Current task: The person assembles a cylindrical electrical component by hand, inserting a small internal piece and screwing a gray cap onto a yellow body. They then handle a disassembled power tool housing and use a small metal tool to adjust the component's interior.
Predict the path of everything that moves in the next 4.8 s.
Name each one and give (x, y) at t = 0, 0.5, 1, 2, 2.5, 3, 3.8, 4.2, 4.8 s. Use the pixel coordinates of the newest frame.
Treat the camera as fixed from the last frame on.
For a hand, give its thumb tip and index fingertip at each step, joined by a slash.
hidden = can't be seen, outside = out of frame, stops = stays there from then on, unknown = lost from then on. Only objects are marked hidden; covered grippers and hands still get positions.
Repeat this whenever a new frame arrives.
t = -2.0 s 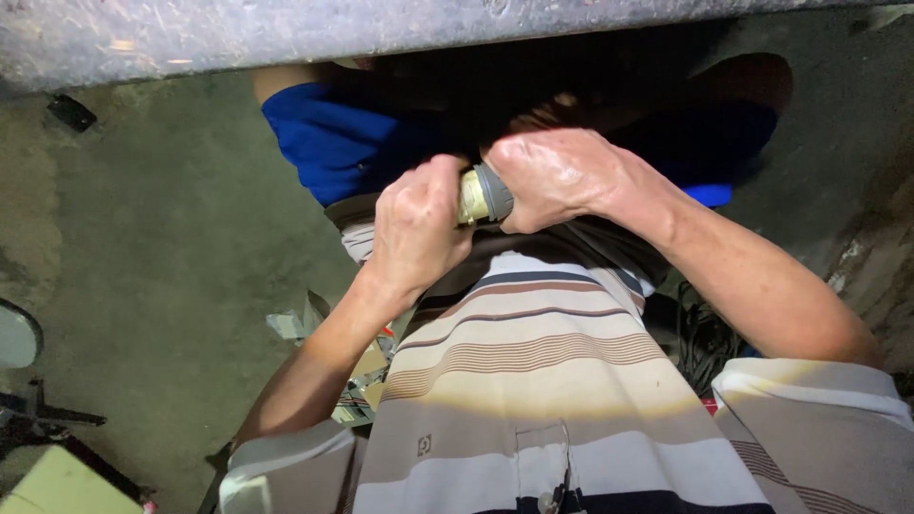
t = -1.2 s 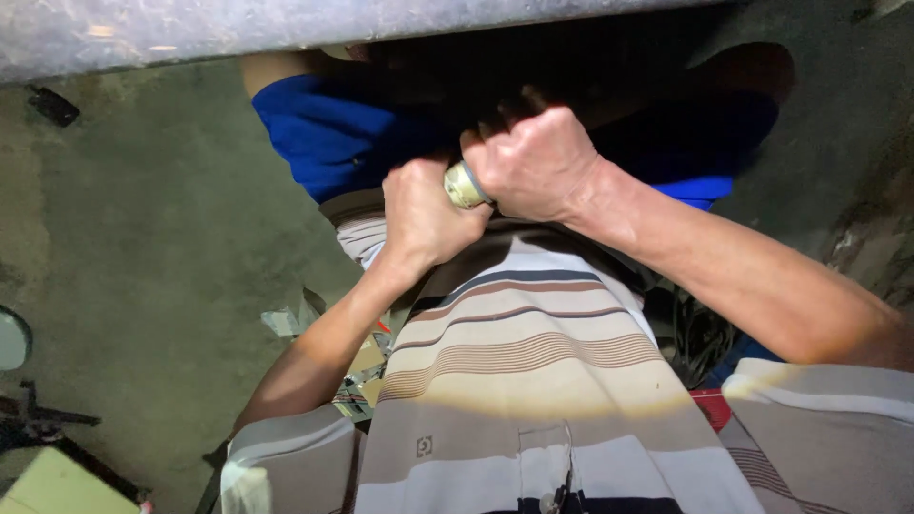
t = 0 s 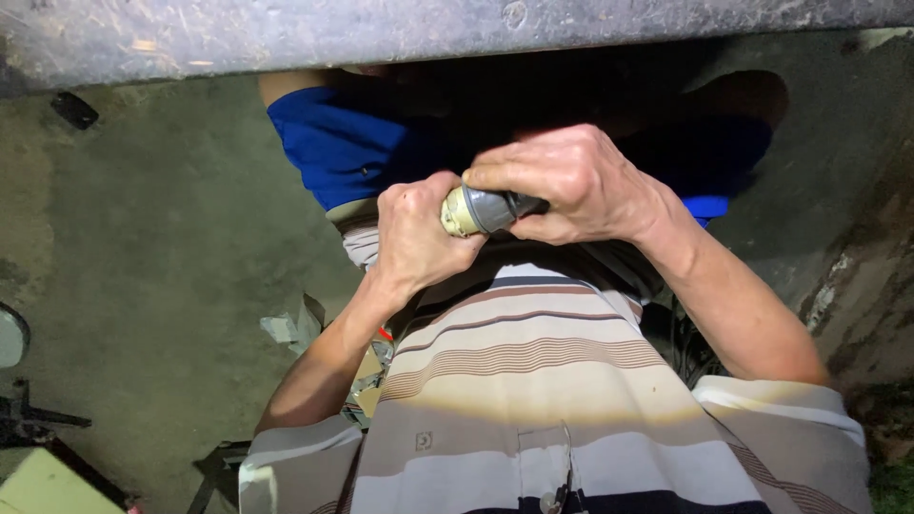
gray and yellow drill chuck gearbox assembly: (486, 208) (492, 206) (489, 210) (487, 210) (475, 214) (451, 200) (447, 197) (446, 194) (461, 186)
left hand: (479, 221)/(456, 210) (460, 225)/(456, 197) (466, 239)/(458, 193) (467, 252)/(459, 192) (462, 247)/(441, 187) (435, 239)/(412, 185) (467, 228)/(427, 163) (472, 224)/(426, 155) (476, 226)/(436, 155)
right hand: (494, 207)/(475, 174) (494, 241)/(472, 175) (496, 246)/(486, 183) (498, 247)/(487, 183) (482, 244)/(470, 183) (482, 225)/(471, 156) (486, 194)/(475, 142) (484, 197)/(473, 136) (494, 166)/(472, 129)

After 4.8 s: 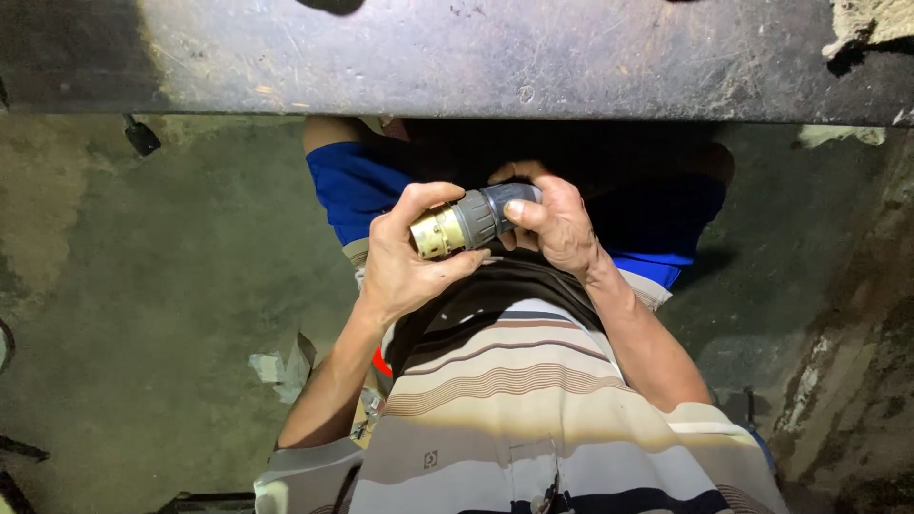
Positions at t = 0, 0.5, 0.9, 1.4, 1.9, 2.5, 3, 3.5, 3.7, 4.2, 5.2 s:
gray and yellow drill chuck gearbox assembly: (474, 220) (467, 220) (471, 215) (482, 197) (470, 106) (376, 94) (359, 87) (326, 72) (305, 54) (290, 14) (291, 37)
left hand: (485, 253)/(458, 191) (479, 257)/(448, 184) (467, 242)/(452, 185) (472, 246)/(461, 151) (487, 152)/(416, 42) (425, 72)/(360, 11) (428, 101)/(372, 43) (416, 70)/(351, 38) (391, 50)/(324, 15) (365, 10)/outside (366, 41)/outside
right hand: (502, 207)/(486, 178) (500, 208)/(484, 180) (503, 206)/(488, 169) (527, 208)/(524, 138) (552, 108)/(524, 80) (457, 129)/(446, 102) (493, 68)/(483, 64) outside outside outside outside

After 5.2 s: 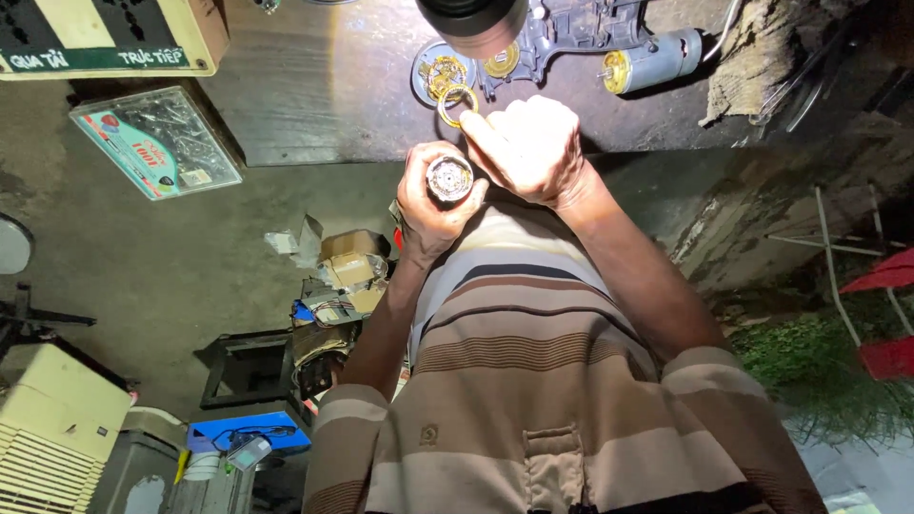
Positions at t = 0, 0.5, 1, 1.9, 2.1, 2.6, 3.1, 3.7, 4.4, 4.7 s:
greasy metal ring: (457, 106) (471, 154) (461, 179) (464, 175) (462, 175) hidden hidden hidden hidden hidden
right hand: (465, 131)/(466, 114) (484, 144)/(482, 135) (470, 169)/(480, 157) (478, 174)/(482, 183) (469, 182)/(472, 171) (538, 145)/(533, 123) (756, 93)/(790, 83) (772, 92)/(772, 73) (633, 112)/(635, 107) (523, 122)/(522, 122)

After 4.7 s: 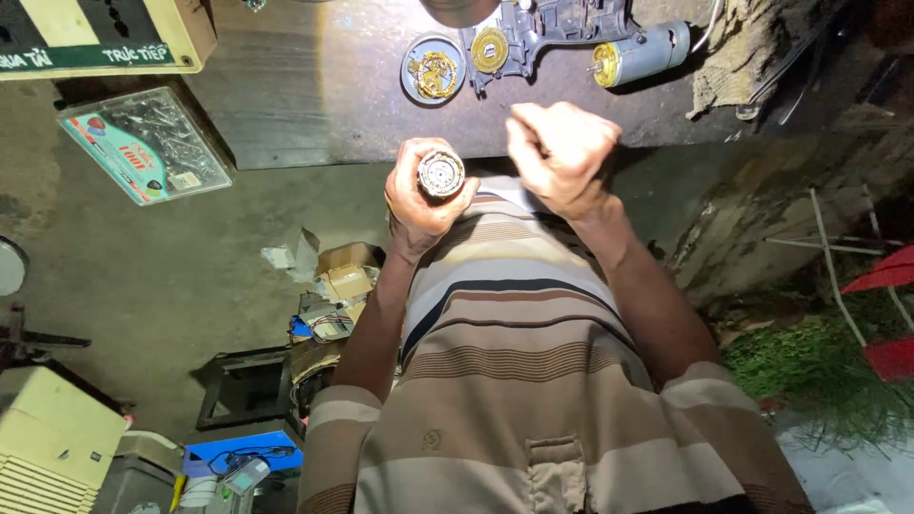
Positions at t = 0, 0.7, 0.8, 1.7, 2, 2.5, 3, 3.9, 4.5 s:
dirty beige rag: (743, 54) (743, 54) (743, 54) (743, 54) (743, 54) (743, 54) (736, 60) (721, 48) (721, 48)
left hand: (476, 178)/(447, 159) (476, 179)/(447, 158) (475, 180)/(447, 158) (474, 179)/(447, 156) (475, 179)/(448, 156) (479, 176)/(455, 158) (483, 174)/(469, 160) (484, 172)/(465, 154) (482, 170)/(472, 158)
right hand: (512, 115)/(511, 115) (463, 101)/(469, 100) (464, 102)/(469, 100) (531, 114)/(527, 109) (610, 116)/(612, 108) (684, 110)/(686, 102) (760, 71)/(774, 56) (733, 121)/(741, 103) (829, 89)/(831, 85)

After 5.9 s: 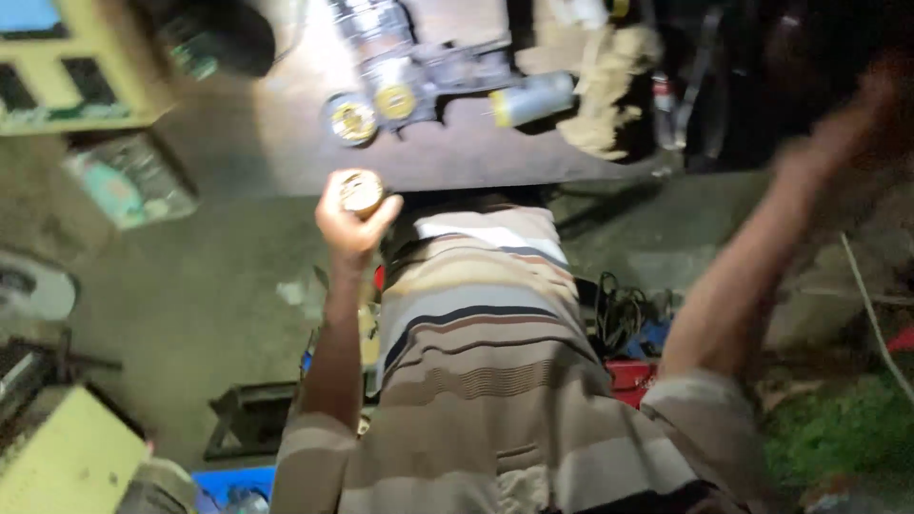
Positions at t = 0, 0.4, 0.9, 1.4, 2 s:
gray and yellow drill chuck gearbox assembly: (360, 193) (345, 203) stops
metal tweezers: hidden (468, 149) (331, 146) (329, 133) (334, 134)
left hand: (396, 195)/(369, 182) (381, 200)/(351, 186) (374, 205)/(346, 189) stops
right hand: (871, 75)/(875, 82) (472, 149)/(460, 131) (328, 152)/(323, 139) (330, 140)/(328, 126) (333, 141)/(331, 127)

